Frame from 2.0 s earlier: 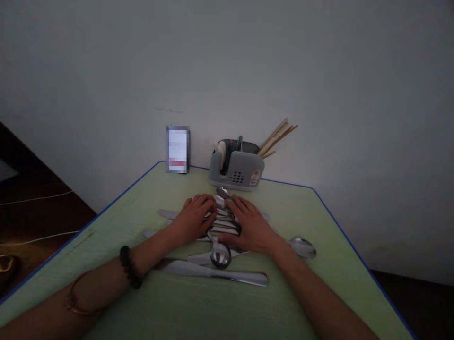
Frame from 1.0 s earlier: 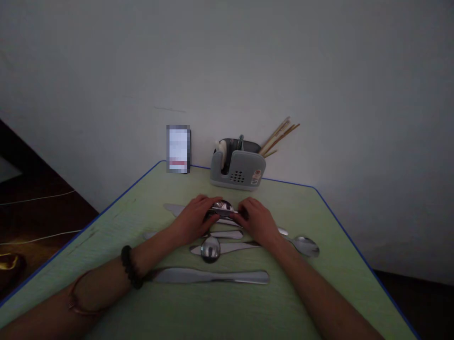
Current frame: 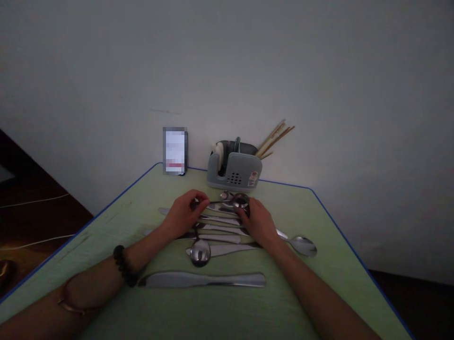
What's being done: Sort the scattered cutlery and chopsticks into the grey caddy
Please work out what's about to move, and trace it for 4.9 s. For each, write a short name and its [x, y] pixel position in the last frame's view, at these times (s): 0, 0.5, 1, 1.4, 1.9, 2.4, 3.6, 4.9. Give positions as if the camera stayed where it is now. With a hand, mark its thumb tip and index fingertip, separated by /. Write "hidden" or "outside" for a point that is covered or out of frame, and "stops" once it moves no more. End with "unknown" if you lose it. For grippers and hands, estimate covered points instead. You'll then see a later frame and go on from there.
small steel spoon: [231, 198] [231, 198] [236, 208] [231, 212] [241, 187] [234, 160] [232, 141] hidden
round steel soup spoon: [221, 202] [217, 237] [220, 246] [220, 246] [220, 246] [220, 246] [220, 246] [220, 239]
round steel ladle spoon: [198, 237] [198, 237] [198, 237] [198, 237] [198, 237] [198, 237] [198, 237] [201, 246]
large steel table knife: [204, 280] [204, 280] [204, 280] [204, 280] [204, 280] [204, 280] [204, 280] [194, 287]
left hand: [208, 200]/[206, 202] [209, 202]/[208, 205] [211, 209]/[214, 202] [214, 209]/[218, 201] [210, 202]/[214, 202] [222, 177]/[227, 182] [220, 167]/[218, 152] [217, 218]/[221, 197]
right hand: [240, 207]/[241, 204] [233, 209]/[233, 210] [245, 212]/[247, 214] [236, 210]/[241, 212] [257, 173]/[251, 180] [247, 133]/[246, 150] [231, 133]/[231, 142] [225, 253]/[221, 224]

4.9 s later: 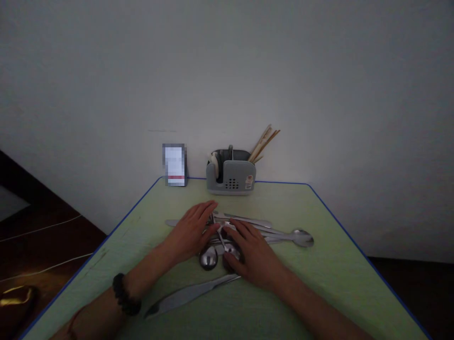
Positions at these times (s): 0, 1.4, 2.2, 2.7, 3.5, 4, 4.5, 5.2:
round steel soup spoon: [224, 243] [230, 222] [230, 224] [230, 224] [228, 226] [229, 226] [234, 226] [247, 228]
round steel ladle spoon: [207, 251] [206, 224] [205, 220] stops
large steel table knife: [202, 288] [222, 245] [226, 248] stops
left hand: [218, 224]/[220, 204] [207, 230]/[209, 210] [211, 238]/[214, 216] [211, 237]/[216, 220] [208, 228]/[211, 226] [210, 231]/[213, 225] [214, 241]/[217, 232] [216, 245]/[222, 227]
right hand: [229, 255]/[223, 229] [241, 236]/[248, 215] [242, 231]/[241, 222] [241, 232]/[237, 222] [242, 231]/[237, 227] [242, 230]/[242, 228] [251, 223]/[245, 221] [246, 226]/[236, 229]

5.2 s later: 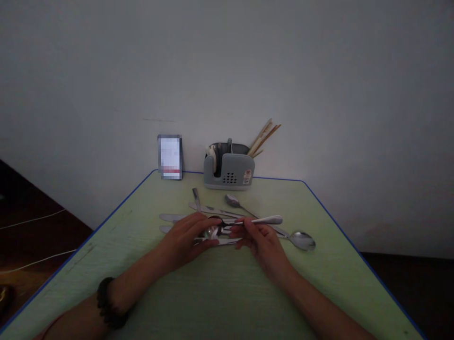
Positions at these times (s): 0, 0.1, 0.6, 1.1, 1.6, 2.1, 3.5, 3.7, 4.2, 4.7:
round steel soup spoon: [245, 222] [243, 222] [238, 205] [247, 126] [252, 123] [222, 143] hidden hidden hidden hidden
left hand: [214, 238]/[220, 220] [214, 238]/[219, 223] [207, 219]/[207, 213] [223, 141]/[220, 134] [216, 164]/[214, 174] [212, 169]/[211, 156] [224, 217]/[224, 203] [223, 219]/[225, 209] [217, 214]/[219, 212] [226, 224]/[226, 216]
right hand: [246, 219]/[235, 222] [248, 217]/[236, 220] [264, 198]/[255, 198] [274, 106]/[266, 115] [275, 106]/[267, 119] [220, 135]/[222, 143] [235, 208]/[233, 204] [233, 209]/[231, 206] [228, 233]/[226, 208] [239, 224]/[241, 216]

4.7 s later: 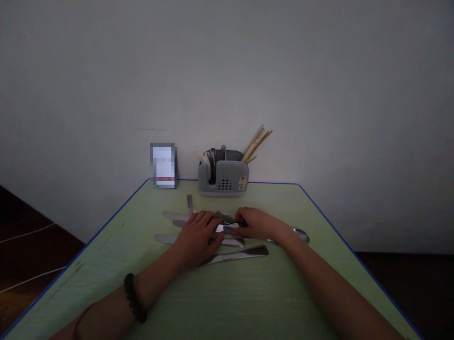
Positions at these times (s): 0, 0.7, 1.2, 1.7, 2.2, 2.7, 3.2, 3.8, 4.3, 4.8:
large oval steel spoon: [289, 235] [289, 235] [289, 235] [289, 235] [289, 235] [289, 235] [289, 235] [289, 235] [279, 242] [278, 242]
long slender steel spoon: [245, 226] [248, 218] [247, 221] [257, 217] [266, 222] [262, 216] [253, 213] stops
steel table knife: hidden [231, 220] [247, 226] [246, 228] [246, 228] [246, 228] [247, 230] [234, 217] stops
left hand: [221, 233]/[222, 224] [216, 229]/[217, 222] [217, 229]/[219, 211] [218, 229]/[218, 220] [219, 230]/[224, 214] [218, 229]/[220, 218] [217, 228]/[216, 220] [218, 229]/[222, 220] [215, 226]/[213, 220] [215, 226]/[214, 218]
right hand: [235, 233]/[237, 224] [239, 215]/[239, 219] [239, 217]/[234, 217] [255, 212]/[249, 214] [269, 219]/[262, 219] [266, 218]/[258, 216] [270, 241]/[259, 226] [266, 241]/[258, 238] [270, 252]/[259, 239] [257, 248]/[251, 245]

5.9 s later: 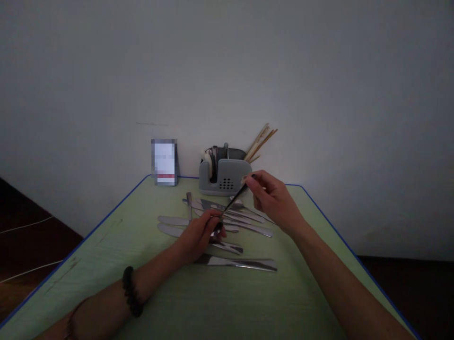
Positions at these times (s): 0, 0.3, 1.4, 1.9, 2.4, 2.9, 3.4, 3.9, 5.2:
large oval steel spoon: [233, 200] [230, 173] [226, 143] [221, 146] hidden hidden hidden hidden hidden
long slender steel spoon: [255, 214] [255, 214] [255, 214] [255, 214] [254, 216] [253, 217] [247, 222] [245, 217] [232, 204]
left hand: [219, 218]/[223, 220] [219, 215]/[220, 222] [200, 161]/[199, 152] [210, 164]/[209, 163] [211, 181]/[210, 166] [225, 227]/[228, 209] [223, 222]/[221, 205] [220, 214]/[222, 218] [209, 201]/[202, 186]
right hand: [245, 178]/[246, 183] [242, 145]/[246, 157] [228, 133]/[226, 138] [223, 148]/[222, 139] [237, 193]/[232, 186] [246, 213]/[248, 214] [237, 221]/[236, 220] [237, 218]/[232, 215] [248, 203]/[254, 207]

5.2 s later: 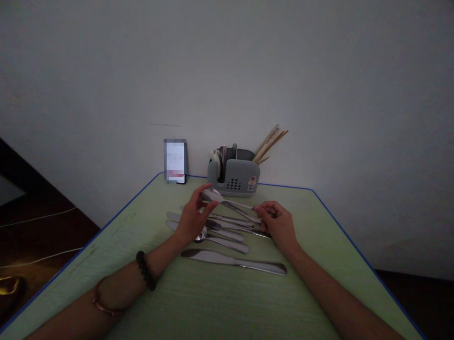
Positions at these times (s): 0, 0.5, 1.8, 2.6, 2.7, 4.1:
long slender steel spoon: [238, 205] [241, 193] hidden [230, 151] stops
left hand: [216, 201]/[209, 186] [218, 202]/[210, 187] [217, 212]/[220, 191] [217, 211]/[222, 197] [219, 213]/[224, 200] unknown
right hand: [255, 205]/[260, 209] [277, 187]/[271, 188] unknown

